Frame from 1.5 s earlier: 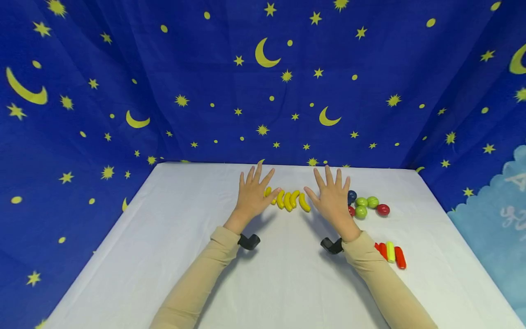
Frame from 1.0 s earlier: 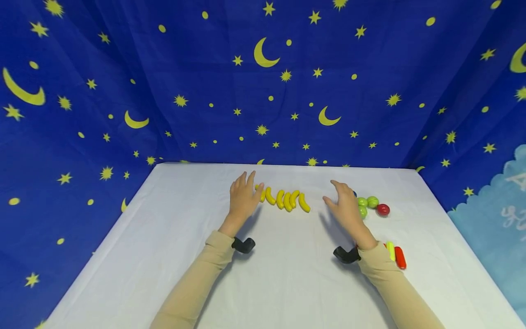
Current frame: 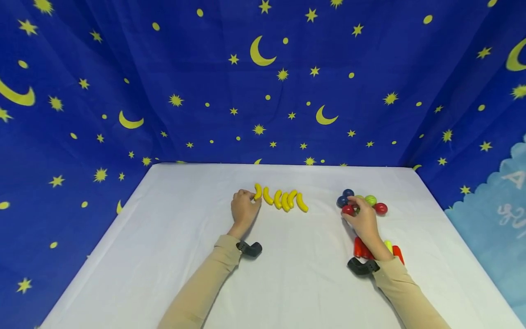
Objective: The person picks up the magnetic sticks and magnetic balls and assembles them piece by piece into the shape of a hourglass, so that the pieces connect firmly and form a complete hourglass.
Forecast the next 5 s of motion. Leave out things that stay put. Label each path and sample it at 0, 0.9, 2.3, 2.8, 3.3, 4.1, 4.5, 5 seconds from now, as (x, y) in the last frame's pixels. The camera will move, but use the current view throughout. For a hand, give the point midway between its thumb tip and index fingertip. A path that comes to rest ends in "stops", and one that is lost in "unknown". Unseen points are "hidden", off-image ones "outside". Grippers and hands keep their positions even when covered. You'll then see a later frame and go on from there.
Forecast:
yellow curved magnetic stick: (258, 192) (248, 207) (266, 234) (265, 238) (265, 238) (262, 235) (262, 238) (261, 245)
yellow curved magnetic stick: (301, 203) (301, 203) (301, 203) (301, 203) (301, 202) (299, 209) (288, 218) (284, 221)
red magnetic ball: (348, 210) (343, 204) (282, 220) (280, 224) (278, 224) (274, 220) (272, 220) (269, 225)
left hand: (256, 197) (243, 201) (271, 221) (271, 224) (271, 225) (266, 223) (267, 222) (271, 225)
right hand: (344, 206) (338, 201) (279, 219) (285, 213) (299, 201) (305, 206) (293, 213) (289, 217)

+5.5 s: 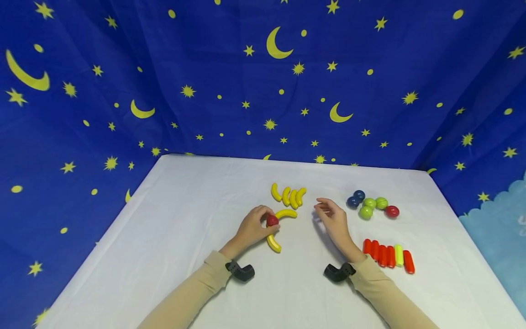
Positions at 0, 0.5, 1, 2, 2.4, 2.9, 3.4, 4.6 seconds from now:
yellow curved magnetic stick: (273, 243) (274, 243) (275, 247) (274, 246) (275, 247) (281, 252) (284, 257) (282, 256)
yellow curved magnetic stick: (286, 214) (286, 212) (289, 218) (287, 217) (288, 217) (284, 218) (278, 221) (274, 220)
yellow curved magnetic stick: (300, 196) (300, 196) (300, 196) (300, 196) (300, 196) (300, 196) (300, 196) (307, 212)
red magnetic ball: (272, 221) (271, 221) (274, 225) (273, 224) (274, 224) (274, 230) (272, 241) (269, 239)
green magnetic ball: (366, 212) (367, 211) (365, 213) (304, 218) (304, 218) (298, 216) (290, 216) (286, 216)
right hand: (315, 205) (361, 204) (362, 211) (302, 218) (302, 218) (311, 209) (304, 193) (308, 214)

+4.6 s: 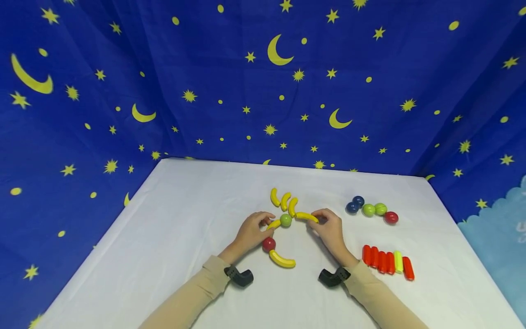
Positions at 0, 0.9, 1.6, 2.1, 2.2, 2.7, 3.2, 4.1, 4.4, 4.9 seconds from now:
yellow curved magnetic stick: (281, 261) (285, 272) (287, 268) (287, 261) (286, 262) (286, 261) (289, 262) (291, 256) (295, 253) (298, 251)
yellow curved magnetic stick: (274, 225) (265, 241) (260, 247) (257, 246) (257, 246) (258, 245) (259, 246) (263, 247) (266, 247) (270, 247)
yellow curved magnetic stick: (307, 217) (294, 226) (284, 223) (278, 223) (278, 223) (278, 220) (280, 220) (282, 222) stops
red magnetic ball: (269, 244) (268, 259) (268, 261) (268, 258) (267, 258) (267, 257) (270, 258) (276, 257) (281, 256) (285, 257)
green magnetic ball: (285, 220) (277, 227) (266, 226) (262, 224) (262, 224) (261, 223) (262, 224) (265, 225) stops
dark blue magnetic ball: (352, 207) (352, 207) (350, 208) (348, 210) (343, 210) (297, 224) (295, 228) (296, 232) (298, 230) (301, 229)
right hand: (308, 218) (294, 227) (342, 203) (344, 208) (338, 208) (294, 224) (293, 227) (289, 256) (293, 253) (295, 252)

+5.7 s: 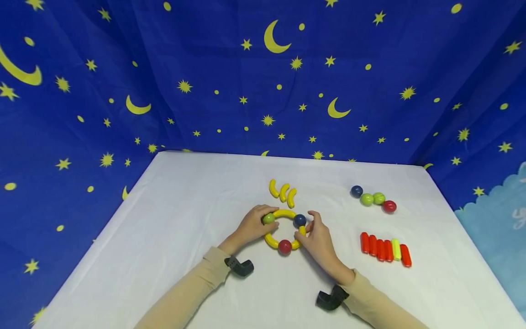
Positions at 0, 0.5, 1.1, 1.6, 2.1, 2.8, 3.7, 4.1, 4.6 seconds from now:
yellow curved magnetic stick: (300, 239) (310, 239) (313, 237) (313, 237) (313, 237) (313, 238) (320, 236) (320, 236) (320, 229)
yellow curved magnetic stick: (270, 239) (281, 239) (282, 239) (282, 239) (282, 239) (281, 239) (293, 250) (295, 252) (302, 253)
yellow curved magnetic stick: (284, 213) (293, 213) (294, 215) (294, 215) (294, 215) (295, 215) (294, 219) stops
red magnetic ball: (284, 247) (298, 246) (298, 247) (298, 247) (298, 247) (298, 248) (313, 251) (315, 253) (321, 247)
green magnetic ball: (268, 218) (277, 220) (279, 220) (279, 220) (279, 220) (280, 220) (283, 231) (284, 234) (287, 238)
dark blue magnetic ball: (300, 220) (307, 218) (309, 220) (309, 220) (309, 220) (310, 221) (311, 222) (310, 221) (306, 218)
red straight magnetic stick: (406, 255) (406, 255) (405, 252) (410, 245) (344, 211) (315, 211) (314, 210) (313, 210) (309, 207)
lime straight magnetic stick: (396, 249) (396, 249) (396, 249) (396, 249) (396, 249) (396, 249) (397, 246) (393, 235) (331, 237)
left hand: (277, 217) (281, 220) (281, 221) (280, 220) (281, 219) (280, 219) (282, 233) (285, 236) (289, 241)
right hand: (301, 223) (311, 222) (402, 244) (406, 240) (344, 207) (319, 208) (396, 244) (389, 232) (331, 234)

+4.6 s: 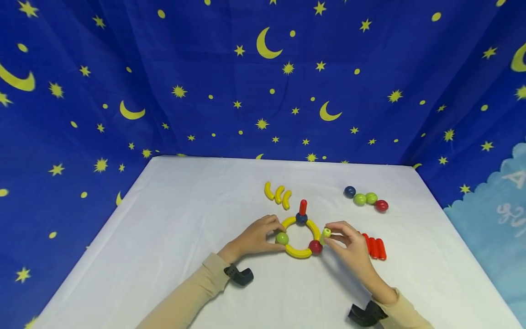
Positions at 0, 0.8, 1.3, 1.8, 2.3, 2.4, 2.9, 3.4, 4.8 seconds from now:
yellow curved magnetic stick: (315, 229) (311, 221) (301, 215) (300, 215) (300, 215) (299, 216) (295, 217) stops
yellow curved magnetic stick: (298, 253) (310, 251) (314, 241) (315, 239) (315, 239) (316, 240) (317, 236) (315, 226) (314, 224)
yellow curved magnetic stick: (288, 222) (287, 225) (283, 232) (285, 238) (285, 238) (285, 239) (288, 244) (296, 249) (301, 251)
red magnetic ball: (316, 247) (320, 236) (315, 224) (315, 223) (315, 223) (314, 222) (311, 220) (306, 217) (303, 217)
green magnetic ball: (282, 239) (293, 246) (298, 246) (299, 247) (299, 247) (301, 248) (306, 249) (314, 247) (318, 245)
dark blue magnetic ball: (301, 218) (294, 217) (284, 219) (285, 218) (284, 220) (284, 221) (282, 225) (284, 233) (285, 237)
red straight magnetic stick: (303, 207) (293, 206) (284, 209) (283, 209) (283, 211) (283, 212) (281, 217) (281, 226) (284, 228)
lime straight magnetic stick: (325, 236) (326, 226) (319, 212) (319, 212) (319, 212) (318, 212) (314, 209) (308, 207) (304, 206)
red straight magnetic stick: (381, 249) (381, 249) (381, 249) (381, 249) (381, 246) (382, 244) (349, 229) (317, 238) (321, 236)
left hand: (284, 242) (289, 247) (289, 245) (281, 216) (285, 216) (285, 219) (283, 228) (285, 235) (287, 239)
right hand: (325, 234) (321, 226) (315, 212) (344, 214) (380, 241) (380, 242) (347, 225) (313, 237) (375, 199)

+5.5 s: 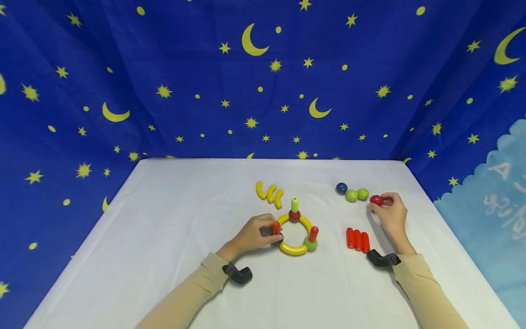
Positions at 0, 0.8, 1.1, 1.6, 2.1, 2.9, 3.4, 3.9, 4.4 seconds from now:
yellow curved magnetic stick: (284, 219) (284, 219) (284, 219) (285, 219) (281, 222) (285, 243) stops
yellow curved magnetic stick: (307, 224) (307, 224) (307, 224) hidden hidden (287, 216) (290, 215) hidden hidden
yellow curved magnetic stick: (293, 250) (293, 250) (293, 250) (294, 250) (303, 247) (312, 239) stops
red magnetic ball: (294, 217) (294, 217) (294, 217) (294, 215) (287, 216) (278, 224) (278, 223) (275, 227) (274, 226)
green magnetic ball: (310, 244) (310, 244) (310, 244) (311, 244) (312, 234) (312, 220) (313, 220) (310, 220) (307, 220)
dark blue magnetic ball: (277, 239) (277, 239) (277, 239) (279, 240) (285, 245) (301, 248) stops
red straight magnetic stick: (275, 228) (276, 229) (279, 227) (288, 228) (292, 230) (300, 232) stops
lime straight magnetic stick: (294, 205) (294, 205) (294, 205) (295, 204) (287, 205) (278, 216) (284, 216) stops
red straight magnetic stick: (313, 234) (313, 234) (311, 232) (307, 229) (308, 224) (308, 218) (308, 218) (306, 219) hidden
red magnetic ball: (376, 201) (315, 222) (309, 218) (302, 217) (299, 215) stops
left hand: (278, 238) (277, 235) (278, 235) (285, 233) (289, 236) (277, 220) (282, 216) (287, 222) (281, 224)
right hand: (374, 200) (312, 223) (309, 228) (306, 231) (306, 224) (303, 216) (302, 216) (301, 218) (315, 213)

